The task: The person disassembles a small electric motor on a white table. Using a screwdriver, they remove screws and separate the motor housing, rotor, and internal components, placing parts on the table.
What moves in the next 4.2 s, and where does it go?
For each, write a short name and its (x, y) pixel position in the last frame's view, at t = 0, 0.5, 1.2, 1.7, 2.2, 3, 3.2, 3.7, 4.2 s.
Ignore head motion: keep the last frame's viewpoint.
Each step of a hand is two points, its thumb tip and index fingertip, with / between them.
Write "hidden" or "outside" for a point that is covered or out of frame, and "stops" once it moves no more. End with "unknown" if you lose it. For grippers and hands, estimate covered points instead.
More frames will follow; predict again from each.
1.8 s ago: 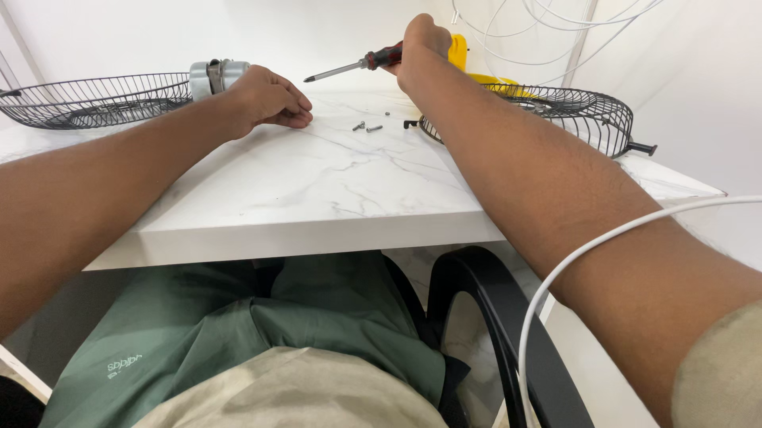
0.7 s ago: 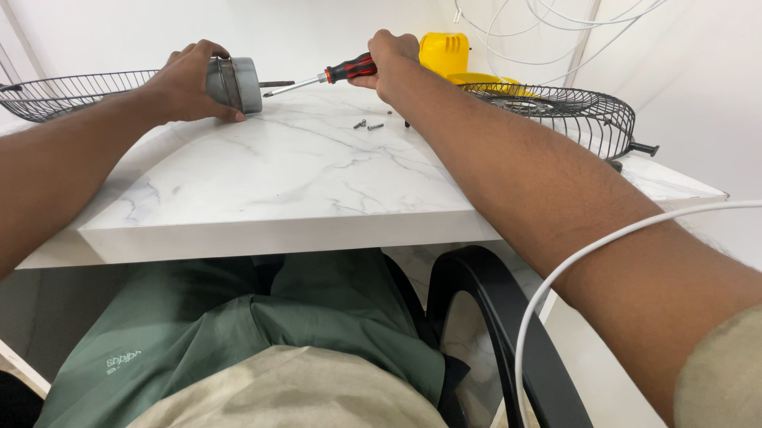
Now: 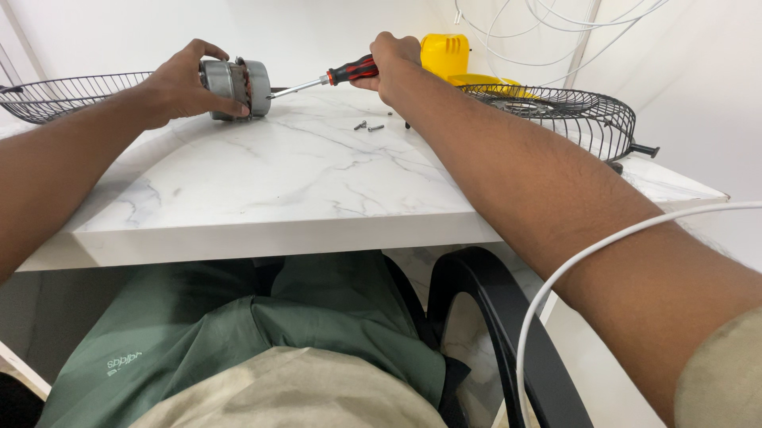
red and black screwdriver: (327, 77) (328, 78) (323, 85) (340, 123) (339, 124) (344, 124) (350, 125) (369, 123) (371, 121)
motor core with copper coils and shaft: (239, 88) (237, 86) (238, 92) (266, 95) (271, 89) (269, 89) (269, 90) (267, 89) (266, 80)
gray metal motor end cover: (257, 88) (256, 90) (258, 90) (287, 96) (291, 92) (291, 89) (290, 89) (306, 86) (329, 82)
gray metal motor end cover with cable hole: (217, 86) (213, 84) (213, 92) (245, 94) (247, 87) (245, 86) (245, 87) (240, 83) (236, 78)
left hand: (240, 120)/(220, 58) (238, 84)/(210, 66) (227, 57)/(226, 84) (259, 58)/(254, 87) (278, 110)/(250, 75) (264, 127)/(237, 68) (265, 126)/(242, 70) (258, 119)/(240, 69) (259, 105)/(239, 64)
right hand: (377, 47)/(375, 56) (379, 46)/(378, 56) (367, 48)/(361, 56) (286, 67)/(308, 92) (289, 88)/(312, 95) (283, 89)/(313, 97) (284, 91)/(312, 99) (300, 89)/(332, 97) (317, 83)/(345, 84)

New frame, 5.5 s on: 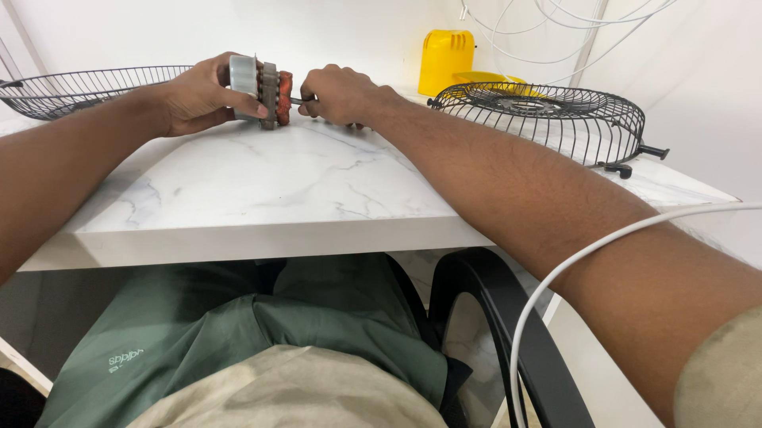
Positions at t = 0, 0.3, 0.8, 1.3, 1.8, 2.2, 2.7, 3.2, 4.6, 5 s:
gray metal motor end cover with cable hole: (243, 87) (233, 90) (224, 77) (203, 49) (220, 54) (219, 63) (223, 76) (220, 83) stops
silver bearing retainer ring: hidden hidden hidden (202, 59) (221, 62) (220, 72) (224, 85) (224, 91) (226, 92) hidden
left hand: (262, 118)/(267, 72) (245, 95)/(259, 89) (220, 45)/(223, 65) (176, 18)/(216, 40) (185, 24)/(215, 35) (212, 65)/(215, 63) (220, 86)/(204, 69) (222, 92)/(194, 68) (219, 89)/(208, 77) (216, 81)/(203, 60)
right hand: (306, 113)/(322, 117) (307, 105)/(320, 107) (318, 106)/(328, 107) (309, 103)/(328, 95) (312, 101)/(330, 96) stops

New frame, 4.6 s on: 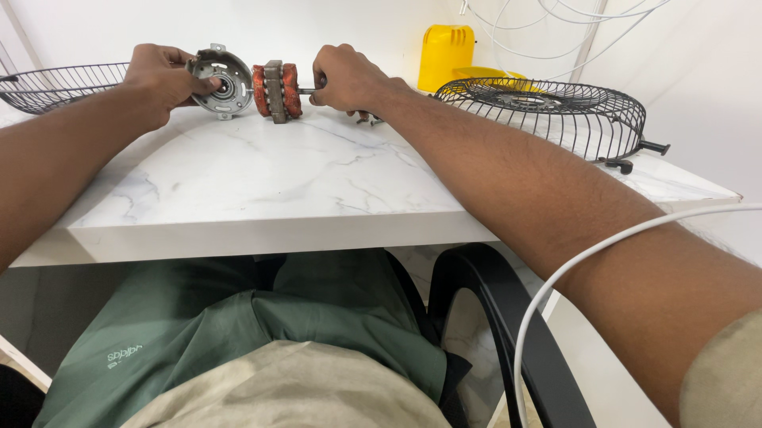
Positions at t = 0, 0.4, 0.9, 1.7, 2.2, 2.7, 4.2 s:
gray metal motor end cover with cable hole: (220, 82) (219, 80) (196, 29) (264, 34) (267, 36) (210, 37) (202, 33)
silver bearing retainer ring: (223, 87) hidden hidden hidden hidden (280, 57) (275, 50)
left hand: (215, 84)/(204, 72) (212, 76)/(199, 55) (163, 41)/(165, 20) (229, 48)/(233, 22) (230, 46)/(234, 25) (197, 46)/(179, 30) (194, 38)/(169, 24)
right hand: (317, 105)/(332, 98) (318, 103)/(330, 96) (320, 77)/(324, 65) (274, 13)/(289, 43) (276, 9)/(292, 42) (278, 42)/(281, 49) (286, 70)/(294, 49)

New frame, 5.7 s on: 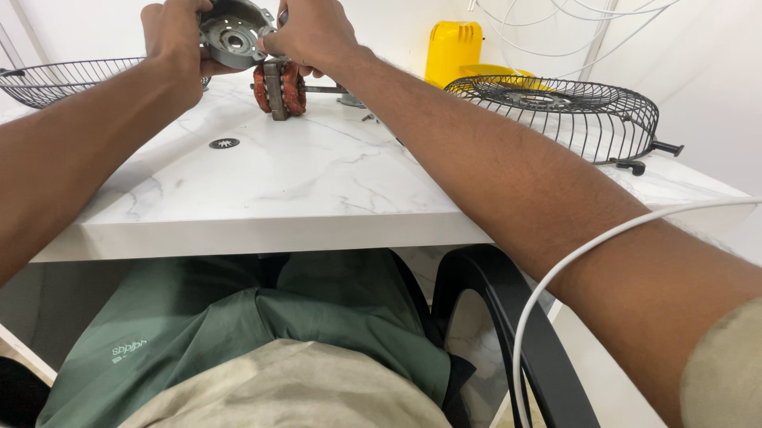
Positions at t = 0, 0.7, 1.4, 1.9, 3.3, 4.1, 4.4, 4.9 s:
red and black screwdriver: hidden (346, 93) hidden hidden hidden hidden hidden (330, 88)
gray metal motor end cover with cable hole: (236, 34) (228, 28) (236, 32) (243, 37) (243, 31) (249, 30) (241, 33) (213, 79)
silver bearing retainer ring: (265, 39) hidden hidden hidden (252, 24) (257, 19) (251, 22) (233, 53)
left hand: outside/(208, 14) outside/(220, 20) outside/(233, 13) outside/(236, 14) (226, 3)/(234, 4) (227, 3)/(230, 1) (218, 3)/(229, 8) (201, 47)/(209, 61)
right hand: (262, 45)/(290, 32) (237, 15)/(261, 26) (253, 33)/(264, 19) (249, 28)/(262, 22) (252, 32)/(264, 19) (249, 31)/(261, 12) (250, 35)/(264, 22) (214, 55)/(231, 43)

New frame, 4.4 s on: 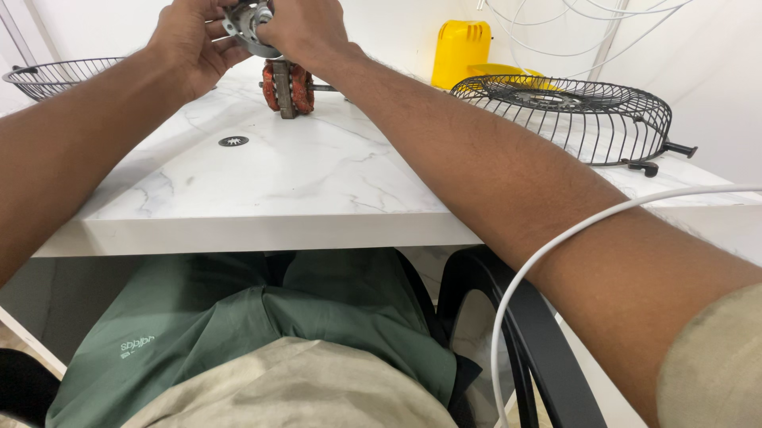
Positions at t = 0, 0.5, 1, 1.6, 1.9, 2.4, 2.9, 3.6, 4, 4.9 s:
red and black screwdriver: hidden (339, 86) (352, 106) (352, 102) (358, 99) (366, 97) (365, 88) (364, 86) (368, 77) (367, 75)
gray metal motor end cover with cable hole: (254, 27) (225, 75) (224, 88) (226, 105) (211, 114) stops
black toothed washer: (233, 141) (233, 141) (233, 141) (233, 141) (233, 141) (233, 141) (227, 143) (231, 139) (253, 89) hidden
silver bearing retainer ring: (261, 20) (243, 51) (274, 117) (278, 115) (276, 109) (286, 108) (272, 79) (265, 68) (267, 34) (269, 22)
left hand: (229, 2)/(240, 6) (212, 45)/(219, 59) (217, 64)/(217, 71) (227, 81)/(226, 80) (226, 49)/(222, 49) (238, 131)/(246, 115) (228, 160)/(236, 137) (223, 155)/(233, 125) (249, 92)/(245, 84) (249, 15)/(255, 13)
right hand: (260, 33)/(274, 20) (224, 53)/(242, 41) (270, 123)/(280, 121) (272, 124)/(278, 118) (274, 124)/(277, 110) (286, 119)/(285, 106) (268, 84)/(277, 74) (260, 77)/(276, 65) (264, 40)/(276, 34) (272, 20)/(290, 32)

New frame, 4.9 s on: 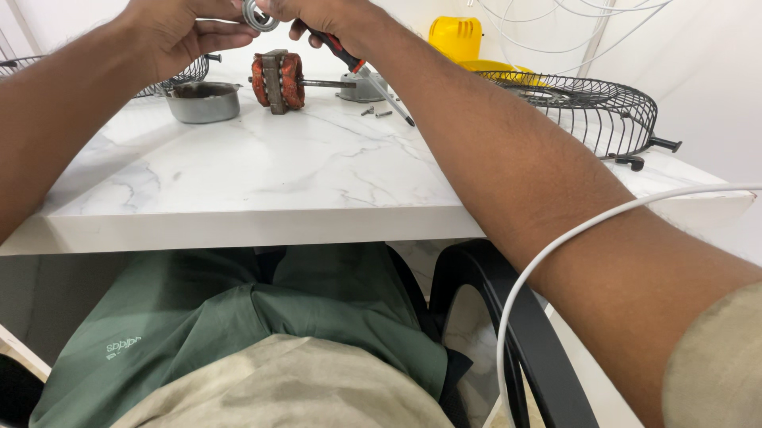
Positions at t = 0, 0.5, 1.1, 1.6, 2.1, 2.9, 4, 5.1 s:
red and black screwdriver: (361, 69) (351, 62) (331, 69) (347, 75) (370, 98) (357, 110) stops
black toothed washer: hidden hidden hidden (406, 121) (406, 121) (413, 123) (281, 1) (285, 40)
silver bearing retainer ring: (261, 13) (264, 5) (267, 8) (268, 12) (263, 22) (266, 30) (263, 5) (281, 38)
left hand: (240, 6)/(246, 4) outside (248, 3)/(250, 5) outside/(255, 4) (257, 14)/(249, 18) (258, 29)/(258, 17) (255, 22)/(252, 3) (269, 38)/(266, 21)
right hand: (263, 12)/(281, 25) outside/(291, 7) outside/(285, 5) (287, 3)/(296, 17) (364, 64)/(366, 70) (419, 131)/(418, 119) outside (297, 28)/(301, 16)

